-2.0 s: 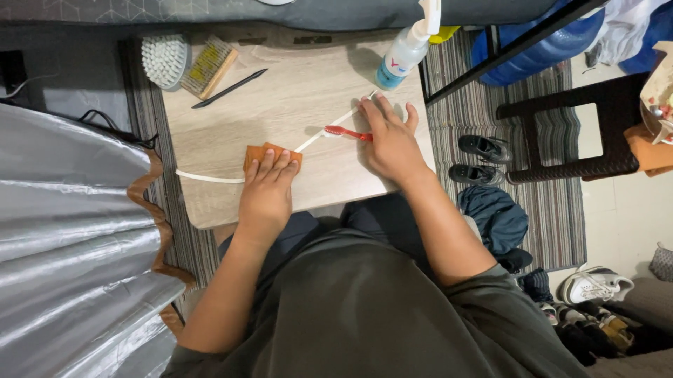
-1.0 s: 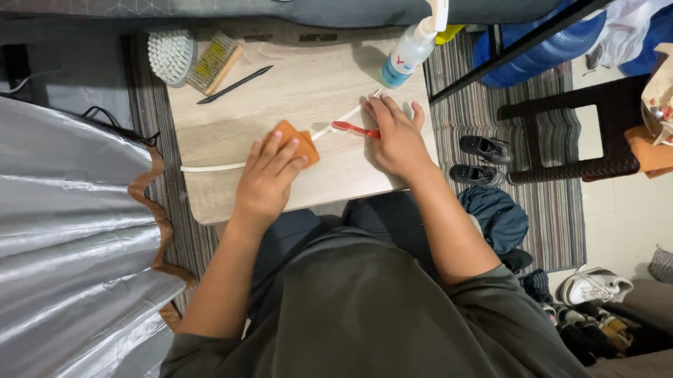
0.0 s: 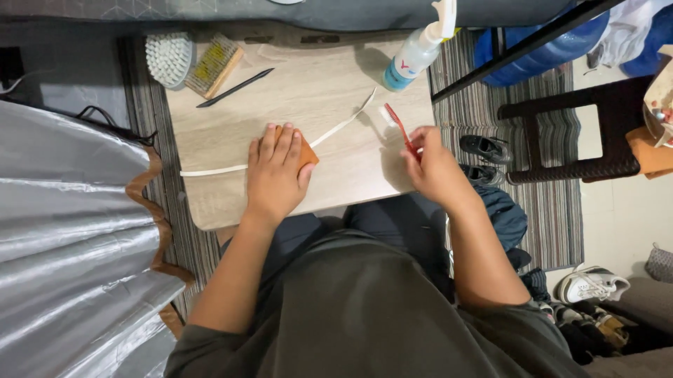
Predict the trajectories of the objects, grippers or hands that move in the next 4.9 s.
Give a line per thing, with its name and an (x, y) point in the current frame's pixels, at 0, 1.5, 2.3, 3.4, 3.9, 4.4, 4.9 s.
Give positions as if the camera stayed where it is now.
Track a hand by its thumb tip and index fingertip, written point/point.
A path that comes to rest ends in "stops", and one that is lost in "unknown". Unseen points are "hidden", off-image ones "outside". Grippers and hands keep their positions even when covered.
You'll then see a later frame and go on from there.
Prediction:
red toothbrush: (406, 140) (394, 151) (394, 151) (394, 151) (394, 151) (394, 141) (390, 144)
spray bottle with blue label: (413, 57) (450, 85) (364, 196) (396, 139) (414, 46) stops
right hand: (406, 155)/(415, 138) (454, 53)/(460, 38) (340, 157)/(338, 166) (390, 115)/(390, 102) (425, 24)/outside (398, 146)/(416, 134) (394, 157)/(402, 150)

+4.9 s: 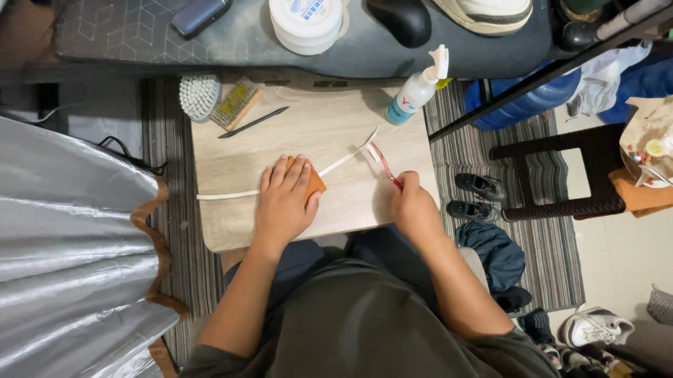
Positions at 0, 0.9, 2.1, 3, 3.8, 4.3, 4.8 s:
red toothbrush: (392, 176) (344, 197) (347, 191) (364, 175) (362, 174) (365, 169) (346, 185)
right hand: (395, 190)/(402, 184) (347, 203)/(355, 205) (351, 198)/(362, 203) (363, 179)/(374, 185) (368, 183)/(366, 176) (370, 179)/(369, 174) (350, 194)/(351, 187)

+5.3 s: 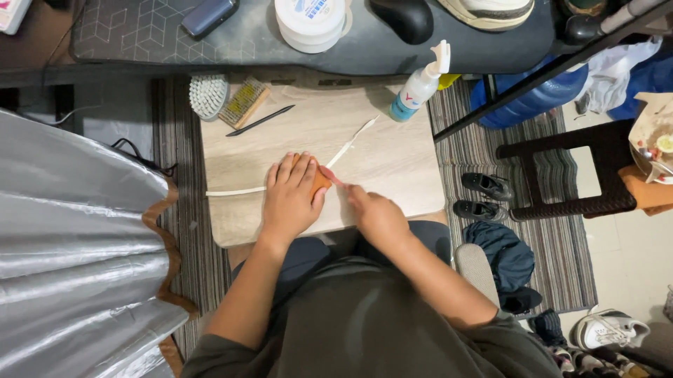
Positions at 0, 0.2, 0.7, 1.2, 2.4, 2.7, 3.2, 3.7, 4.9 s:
red toothbrush: (345, 188) (352, 180) (347, 187) (368, 166) (370, 161) (344, 185) (359, 172) (370, 163) (351, 182)
right hand: (351, 200)/(353, 195) (358, 190)/(357, 183) (353, 199)/(352, 193) (370, 177)/(370, 168) (373, 172)/(377, 166) (352, 195)/(349, 189) (359, 182)/(363, 175) (373, 173)/(375, 167) (356, 193)/(356, 184)

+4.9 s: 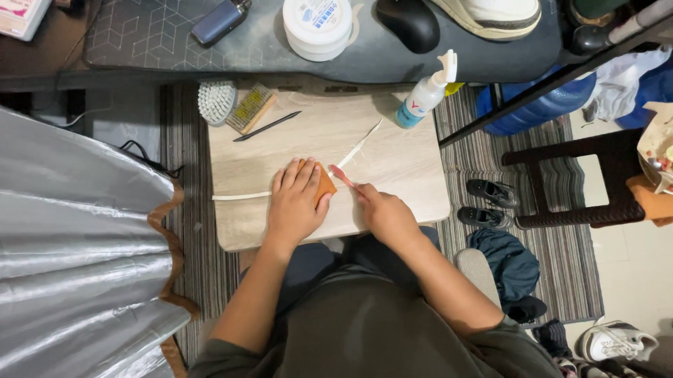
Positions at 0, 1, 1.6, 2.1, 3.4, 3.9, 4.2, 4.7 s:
red toothbrush: (355, 189) (361, 185) (357, 191) (370, 176) (372, 174) (370, 176) (359, 184) (374, 173)
right hand: (360, 200)/(360, 191) (365, 194)/(364, 185) (361, 201)/(359, 192) (372, 186)/(373, 180) (376, 185)/(376, 178) (372, 187)/(373, 180) (365, 198)/(366, 191) (378, 183)/(378, 177)

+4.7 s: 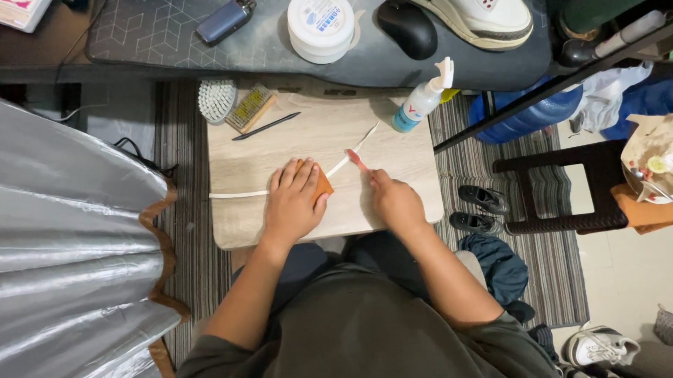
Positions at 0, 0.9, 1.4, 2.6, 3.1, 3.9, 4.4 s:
red toothbrush: (370, 174) (345, 194) (351, 189) (351, 187) (359, 178) (348, 194) (353, 185)
right hand: (374, 184)/(375, 179) (352, 205)/(352, 199) (356, 200)/(359, 195) (355, 198)/(357, 194) (363, 188)/(362, 183) (355, 205)/(352, 200) (359, 197)/(357, 191)

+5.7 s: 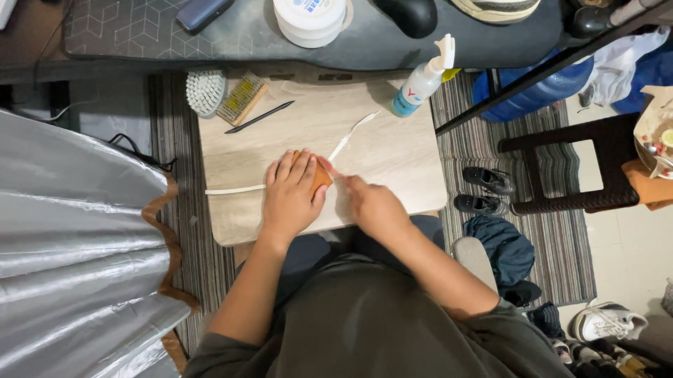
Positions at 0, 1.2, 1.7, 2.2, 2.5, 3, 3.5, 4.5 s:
red toothbrush: (343, 178) (343, 176) (342, 177) (343, 176) (348, 172) (346, 181) (341, 181) (364, 161)
left hand: (325, 186)/(315, 159) (310, 170)/(318, 165) (310, 167)/(314, 152) (312, 167)/(313, 156) (328, 186)/(312, 151) stops
right hand: (351, 192)/(349, 185) (348, 187)/(347, 180) (349, 187)/(348, 180) (349, 187)/(348, 180) (353, 183)/(352, 175) (353, 194)/(352, 186) (349, 192)/(348, 187) (369, 172)/(368, 166)

